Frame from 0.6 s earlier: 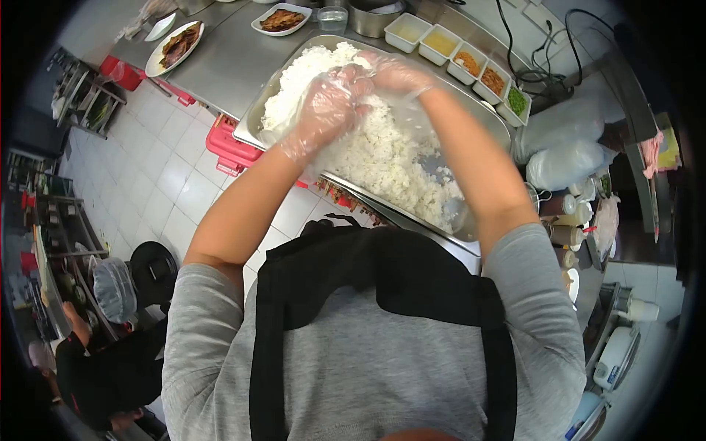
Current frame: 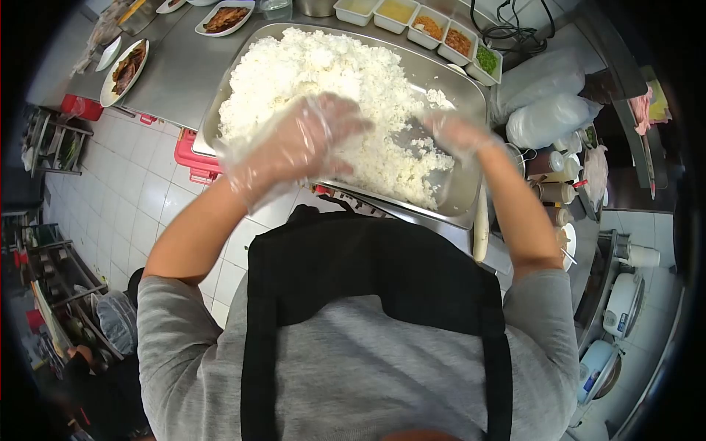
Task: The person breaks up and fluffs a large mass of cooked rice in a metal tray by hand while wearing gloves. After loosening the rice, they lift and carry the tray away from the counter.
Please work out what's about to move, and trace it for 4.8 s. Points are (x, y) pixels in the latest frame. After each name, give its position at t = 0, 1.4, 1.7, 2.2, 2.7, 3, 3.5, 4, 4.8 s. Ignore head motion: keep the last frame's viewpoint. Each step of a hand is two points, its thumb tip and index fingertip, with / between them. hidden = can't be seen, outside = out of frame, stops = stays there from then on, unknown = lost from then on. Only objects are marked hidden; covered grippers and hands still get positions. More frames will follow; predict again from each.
rectangular metal tray: (347, 121) (347, 121) (345, 117) (349, 123) (321, 141) (308, 155) (322, 160) (330, 154) (262, 168)
mound of cooked white rice: (331, 105) (303, 102) (319, 101) (317, 103) (289, 159) (275, 173) (291, 171) (303, 170) (228, 187)
left hand: (348, 159)/(363, 116) (275, 110)/(284, 74) (257, 103)/(268, 74) (216, 97)/(213, 96) (205, 219)/(199, 217) (181, 220)/(192, 224) (189, 108)/(191, 99) (150, 96)/(151, 92) (153, 205)/(161, 206)
right hand: (420, 119)/(421, 119) (311, 74)/(304, 60) (425, 97)/(430, 93) (450, 108)/(444, 97) (451, 103)/(457, 79) (435, 104)/(442, 84) (430, 92)/(440, 79) (432, 92)/(445, 86) (412, 89)/(407, 90)

